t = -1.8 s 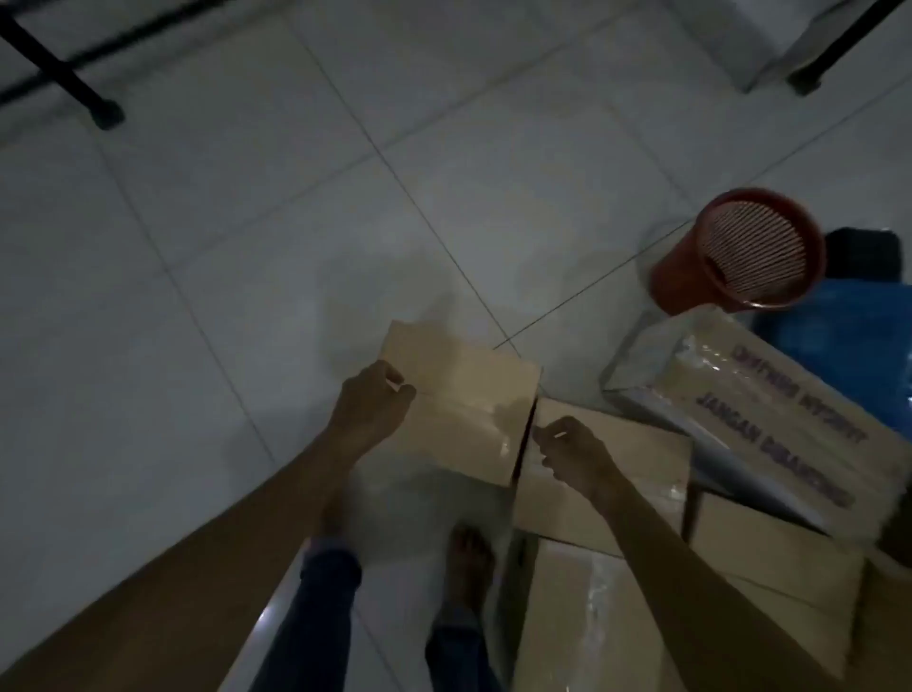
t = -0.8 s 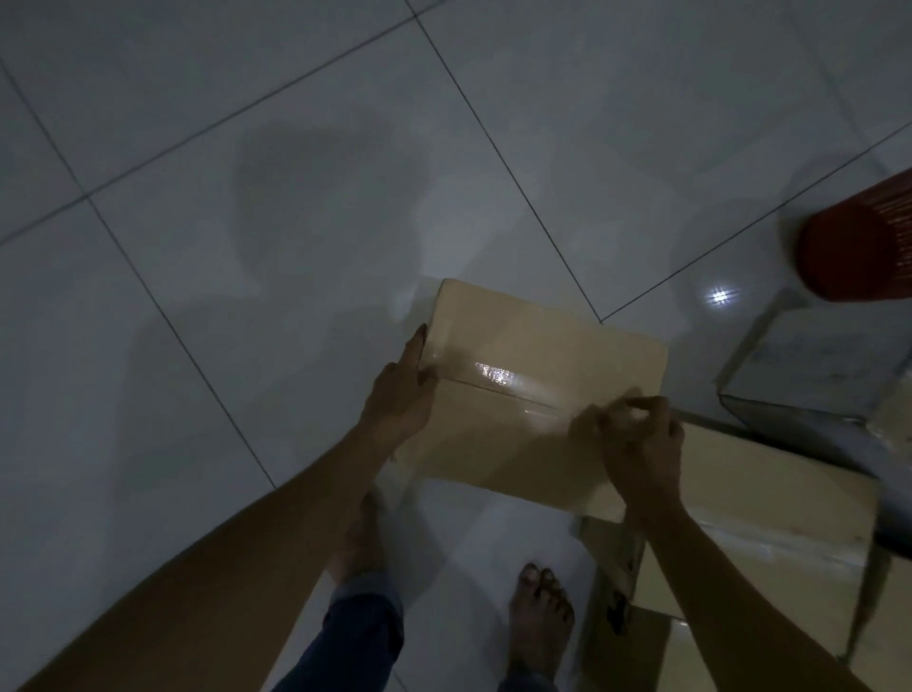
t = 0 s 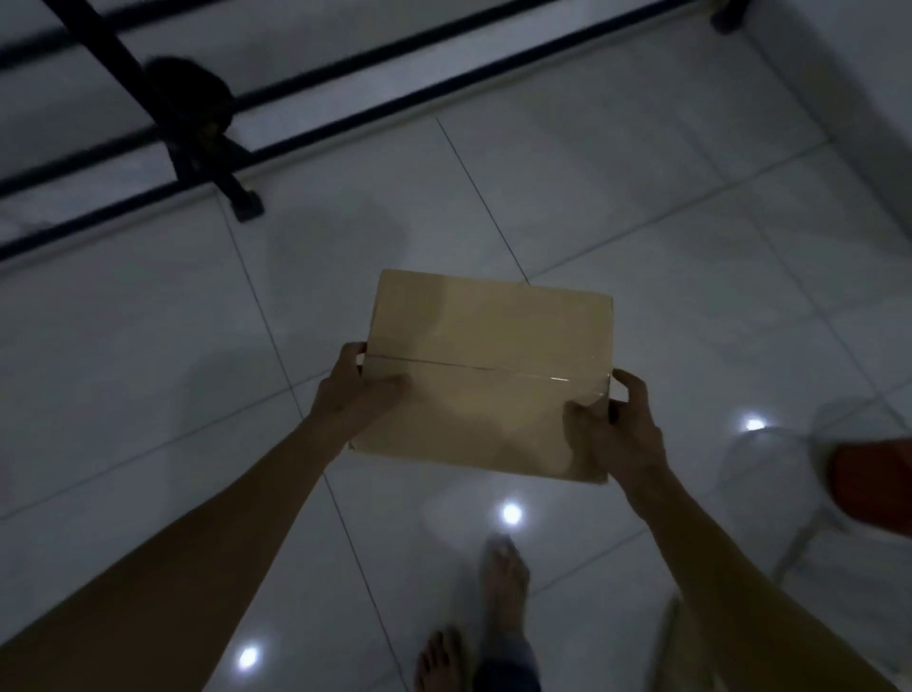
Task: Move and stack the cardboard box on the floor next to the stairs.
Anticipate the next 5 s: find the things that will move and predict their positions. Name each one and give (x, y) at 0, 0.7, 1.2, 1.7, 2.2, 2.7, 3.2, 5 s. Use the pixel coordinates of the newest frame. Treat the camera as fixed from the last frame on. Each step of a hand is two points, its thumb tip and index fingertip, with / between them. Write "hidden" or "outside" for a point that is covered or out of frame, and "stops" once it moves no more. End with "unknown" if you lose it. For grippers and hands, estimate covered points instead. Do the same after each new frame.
plain cardboard box with white side label: (484, 374) (421, 205) (400, 170) (419, 181) stops
cardboard box with clear tape strip: (684, 656) (684, 656) (684, 656) (684, 656) (684, 656) outside outside (549, 155)
left hand: (409, 376)/(376, 344) (359, 249)/(340, 244) unknown
right hand: (572, 402)/(610, 375) (474, 206)/(496, 192) (451, 204)/(487, 206) (624, 321)/(642, 327) outside outside outside (575, 157)/(609, 160)

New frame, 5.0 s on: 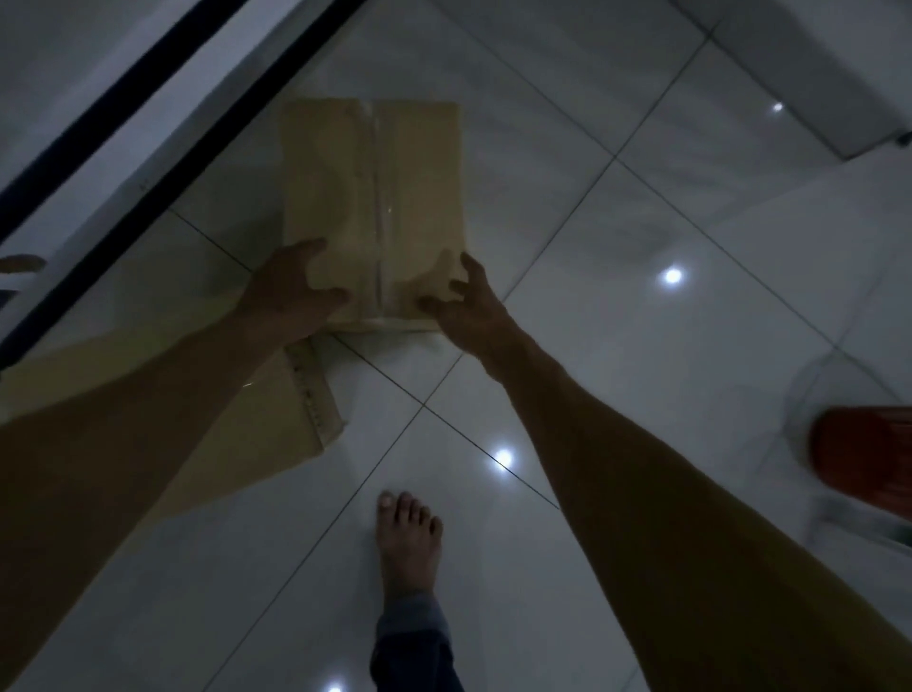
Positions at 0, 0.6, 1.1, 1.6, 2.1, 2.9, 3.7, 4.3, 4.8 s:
cardboard box with shiny wrinkled tape: outside outside outside outside outside outside (520, 520) (418, 396) (363, 367)
left hand: (338, 285)/(327, 248) (605, 607)/(605, 574) outside outside outside outside (561, 652)/(474, 533) (336, 458)/(325, 396) (303, 570)/(263, 525)
right hand: (415, 304)/(464, 260) (750, 663)/(747, 631) outside outside outside outside (696, 647)/(705, 625) (524, 450)/(549, 443) (452, 417)/(480, 378)

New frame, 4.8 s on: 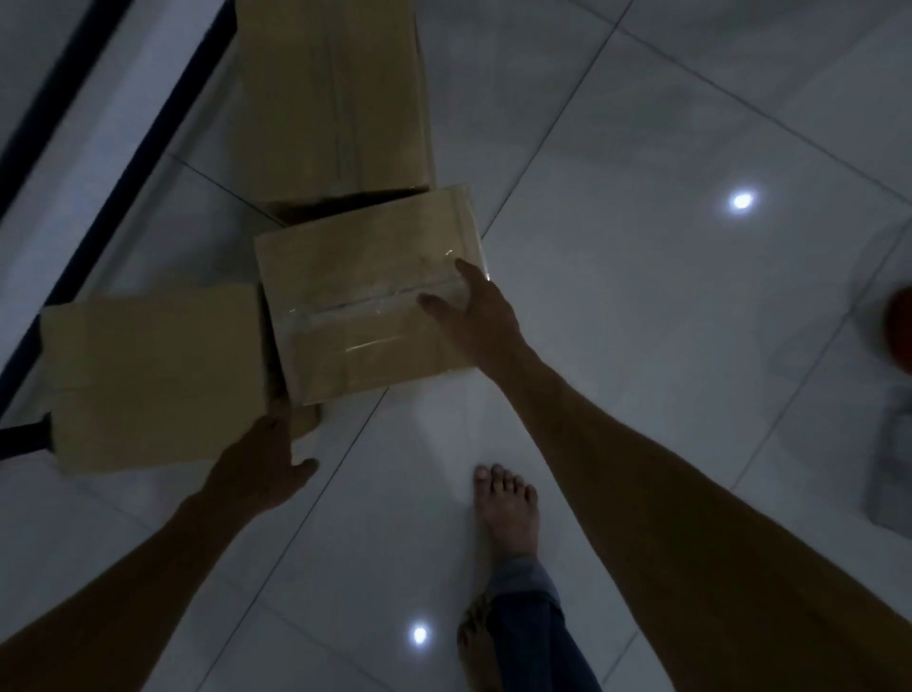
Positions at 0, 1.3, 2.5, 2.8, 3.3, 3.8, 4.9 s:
cardboard box with shiny wrinkled tape: (373, 293) (393, 307) stops
tall cardboard box with printed side symbols: outside outside outside outside outside outside (539, 31)
left hand: (315, 456)/(280, 422) outside outside outside unknown
right hand: (422, 290)/(458, 259) outside outside outside unknown

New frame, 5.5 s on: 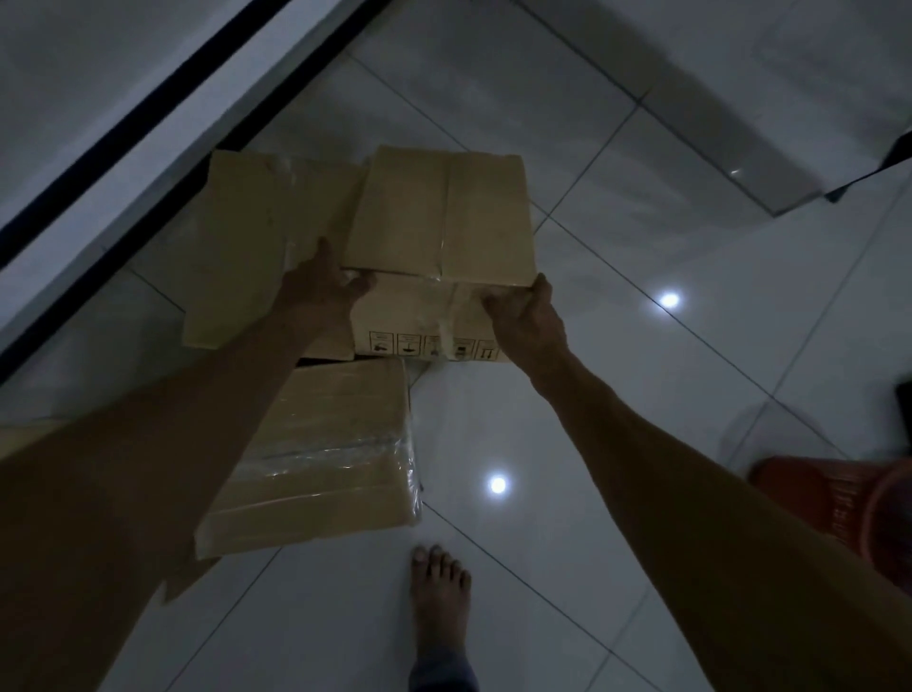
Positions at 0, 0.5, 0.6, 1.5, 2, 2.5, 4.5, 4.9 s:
tall cardboard box with printed side symbols: (445, 228) (443, 255) (455, 263) stops
right hand: (485, 293)/(526, 285) (502, 343)/(532, 335) (506, 371)/(528, 362) outside outside outside unknown

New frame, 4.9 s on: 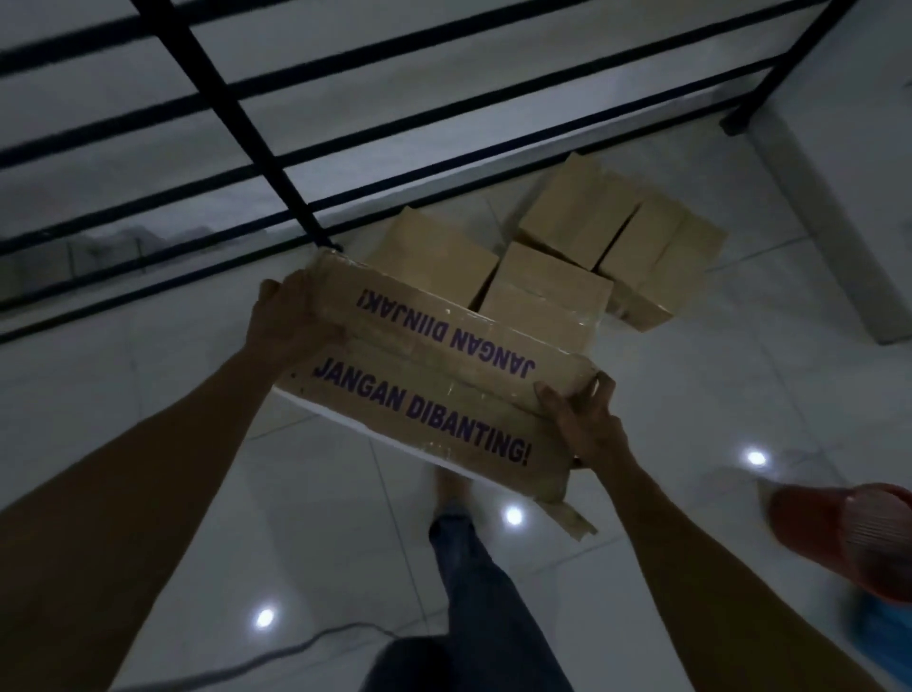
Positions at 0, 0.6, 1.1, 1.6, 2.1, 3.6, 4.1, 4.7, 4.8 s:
long box printed JANGAN DIBANTING: (435, 374) (367, 351) (341, 331) (324, 312) stops
left hand: (356, 331)/(317, 277) (362, 453)/(347, 445) unknown
right hand: (537, 380)/(590, 372) (400, 359)/(439, 373) (382, 356)/(406, 372) (372, 358)/(400, 361) (461, 422)/(485, 429) unknown

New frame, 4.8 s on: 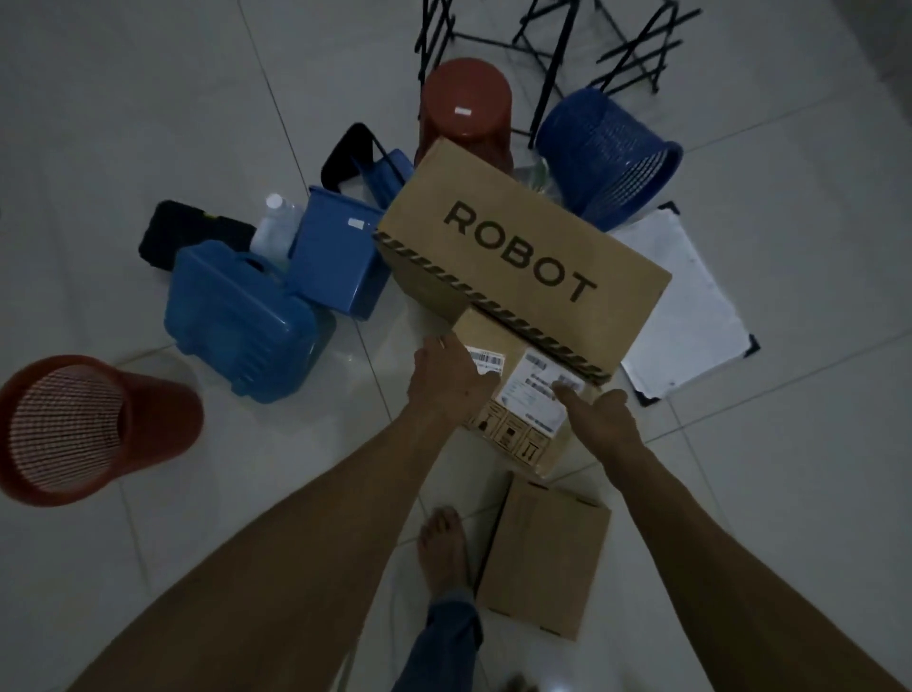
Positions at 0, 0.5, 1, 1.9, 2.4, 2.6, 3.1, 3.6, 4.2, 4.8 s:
cardboard box with barcode shipping labels: (516, 392) (505, 408) (445, 476) outside outside outside outside outside outside outside
left hand: (499, 371)/(454, 341) (489, 369)/(430, 338) (346, 466)/(283, 425) unknown
right hand: (554, 383)/(603, 396) (533, 378)/(581, 397) (539, 490)/(631, 481) unknown

